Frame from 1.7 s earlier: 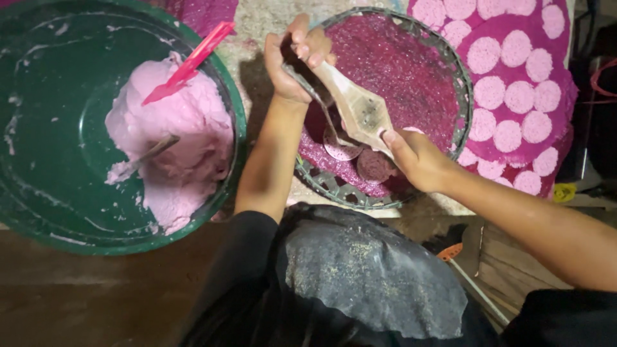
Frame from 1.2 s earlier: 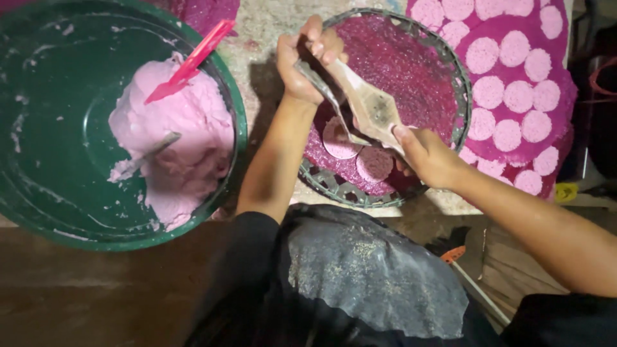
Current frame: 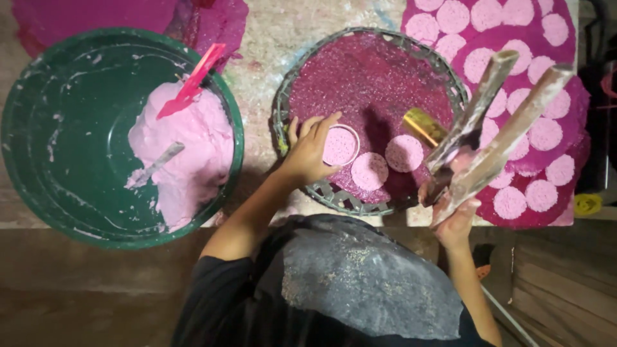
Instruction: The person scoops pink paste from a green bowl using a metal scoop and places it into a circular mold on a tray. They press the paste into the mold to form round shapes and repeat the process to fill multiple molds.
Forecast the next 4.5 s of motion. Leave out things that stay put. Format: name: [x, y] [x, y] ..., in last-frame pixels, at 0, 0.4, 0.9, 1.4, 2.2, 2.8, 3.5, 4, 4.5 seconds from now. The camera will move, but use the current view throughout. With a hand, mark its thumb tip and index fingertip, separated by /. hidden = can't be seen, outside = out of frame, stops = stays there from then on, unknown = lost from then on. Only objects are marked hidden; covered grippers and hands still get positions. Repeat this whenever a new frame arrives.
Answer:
metal hand press with brass nozzle: [468, 154] [472, 153] [475, 155] [476, 168] [455, 151] [364, 121] [360, 113] [349, 121] [353, 105]
white ring mold: [339, 146] [335, 101] [335, 101] [332, 112] [339, 132] [338, 137] stops
left hand: [342, 171]/[337, 112] [297, 89]/[284, 55] [324, 167]/[334, 146] [333, 166]/[344, 140] [332, 154]/[335, 151] [268, 59]/[296, 78] [281, 62]/[295, 78] [273, 65]/[289, 81] [268, 45]/[289, 64]
right hand: [480, 204]/[444, 176] [482, 202]/[446, 178] [488, 206]/[449, 180] [488, 216]/[452, 186] [473, 196]/[432, 175] [400, 128]/[406, 161] [383, 121]/[397, 124] [370, 120]/[387, 141] [366, 105]/[377, 118]

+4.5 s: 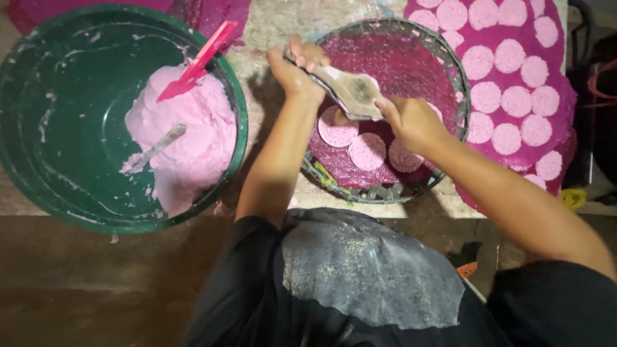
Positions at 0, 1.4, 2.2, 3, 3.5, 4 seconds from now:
metal hand press with brass nozzle: [355, 96] [379, 221] [259, 233] [107, 154] [115, 155] [92, 145]
flat metal scoop: [159, 146] [159, 146] [159, 146] [153, 141] [182, 149] [147, 147]
left hand: [271, 33]/[292, 53] [388, 235]/[414, 197] [250, 255]/[247, 234] [144, 164]/[123, 160] [151, 160]/[125, 152] [121, 146]/[58, 115]
right hand: [369, 96]/[377, 110] [428, 239]/[445, 212] [384, 244]/[380, 219] [197, 140]/[194, 131] [225, 150]/[228, 142] [236, 116]/[223, 117]

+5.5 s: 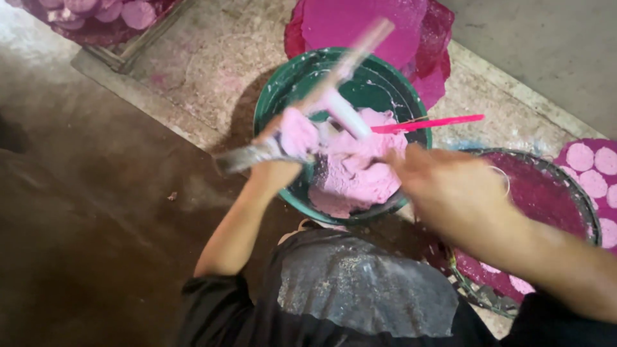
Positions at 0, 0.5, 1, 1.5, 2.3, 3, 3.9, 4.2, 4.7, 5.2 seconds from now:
metal hand press with brass nozzle: [304, 123] [285, 97] [270, 78] [413, 182] [434, 259] [464, 265] [508, 293] [437, 278] [444, 247] [454, 247]
white ring mold: [493, 182] [493, 182] [493, 182] [493, 182] [493, 182] [493, 182] [407, 243] [433, 247] stops
round woven tray with magenta mesh: [516, 231] [516, 231] [516, 231] [516, 231] [516, 231] [432, 208] [486, 228] stops
flat metal scoop: [376, 160] [342, 152] [319, 159] [322, 181] stops
left hand: [310, 138]/[304, 112] [303, 116]/[281, 73] [282, 94]/[264, 70] [373, 214]/[388, 201] [409, 271]/[432, 249] [372, 158]/[379, 144] [391, 263]/[410, 211] [409, 178]/[465, 181] [396, 164]/[408, 171] [416, 164]/[423, 173]
right hand: [403, 175]/[383, 152] [363, 175]/[355, 157] [350, 182]/[342, 167] [491, 164]/[448, 115] [443, 299]/[478, 246] [438, 332]/[437, 290] outside/[476, 304] [491, 330]/[431, 312] [475, 282]/[455, 312] [482, 279]/[475, 306]

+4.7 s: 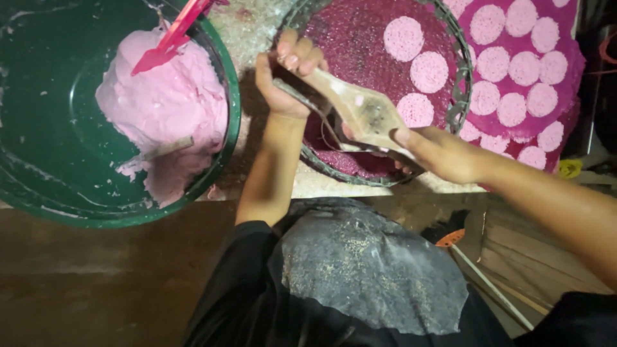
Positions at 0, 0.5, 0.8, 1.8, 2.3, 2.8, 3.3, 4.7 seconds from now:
metal hand press with brass nozzle: [359, 118] [368, 112] [352, 107] [362, 94] [448, 114] [464, 118] [460, 116] [359, 75]
white ring mold: [341, 130] [341, 130] [341, 130] [341, 130] [334, 125] [346, 87] [352, 92] [356, 94]
left hand: [264, 60]/[282, 60] [287, 46]/[302, 51] [266, 29]/[283, 42] [296, 51]/[311, 26] [317, 147]/[346, 93] [333, 118]/[346, 46] [352, 85]/[354, 41] outside/[301, 16]
right hand: [400, 133]/[400, 164] [404, 126]/[413, 150] [384, 127]/[384, 146] [402, 135]/[382, 136] [471, 163]/[430, 129] [483, 172]/[439, 152] [477, 162]/[434, 140] [384, 84]/[387, 104]

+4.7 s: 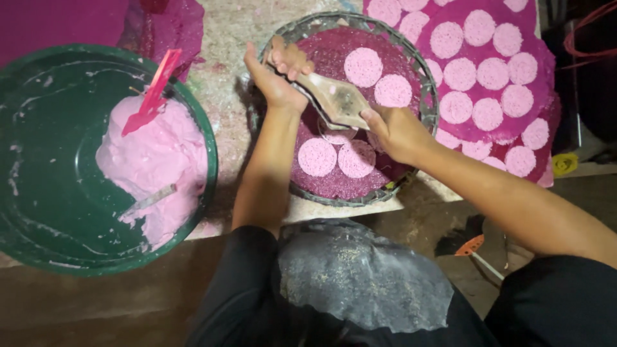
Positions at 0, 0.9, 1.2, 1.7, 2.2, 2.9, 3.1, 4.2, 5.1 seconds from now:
metal hand press with brass nozzle: [337, 103] [362, 81] [392, 89] [438, 117] [445, 113] [337, 194] [342, 232] [91, 193] [98, 191]
white ring mold: [337, 124] [337, 124] [330, 119] [325, 117] [324, 115] [275, 90] stops
flat metal scoop: [150, 200] [150, 200] [150, 200] [150, 200] [150, 200] [150, 200] [150, 200] [187, 161] [228, 172]
left hand: [247, 37]/[275, 60] [327, 93]/[323, 65] [323, 128]/[325, 111] [310, 144]/[320, 114] [321, 141]/[318, 81] [376, 201]/[380, 192] [381, 217]/[379, 207] [131, 191]/[98, 178] [126, 174]/[60, 169]
right hand: [362, 109]/[371, 126] [389, 89]/[388, 114] [416, 112]/[390, 131] [451, 149]/[418, 148] [454, 150]/[421, 145] [386, 203]/[387, 170] [385, 217]/[373, 172] [222, 156]/[203, 132] [271, 162]/[232, 162]

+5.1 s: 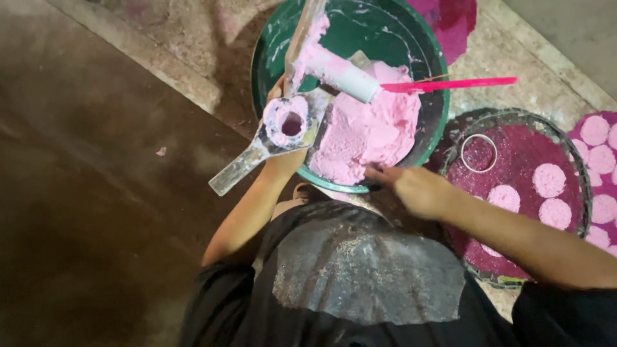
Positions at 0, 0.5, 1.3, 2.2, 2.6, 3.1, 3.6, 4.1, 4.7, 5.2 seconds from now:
metal hand press with brass nozzle: [292, 108] [335, 116] [335, 112] [308, 60] [301, 51] [234, 21] [259, 51] [401, 121] [435, 239] [458, 217]
white ring mold: [478, 153] [478, 153] [478, 153] [478, 153] [478, 153] [478, 153] [478, 153] [478, 153] [478, 153] [429, 124]
flat metal scoop: [364, 171] [401, 124] [420, 137] [323, 41] [357, 61] [381, 79] [371, 36] [315, 112] stops
left hand: [318, 113]/[293, 73] [346, 133]/[346, 74] [334, 141]/[346, 96] [316, 71]/[292, 26] [324, 75]/[307, 30] [252, 69]/[255, 46] [265, 98]/[275, 68] [352, 161]/[368, 139] [415, 253]/[435, 228] [413, 151]/[425, 121]
right hand: [398, 191]/[370, 165] [447, 134]/[432, 126] [381, 146]/[377, 127] [363, 111]/[356, 70] [374, 113]/[371, 85] [401, 113]/[396, 89] [404, 72]/[390, 44] [458, 111]/[451, 40] [454, 274]/[503, 254] [437, 290]/[443, 249]

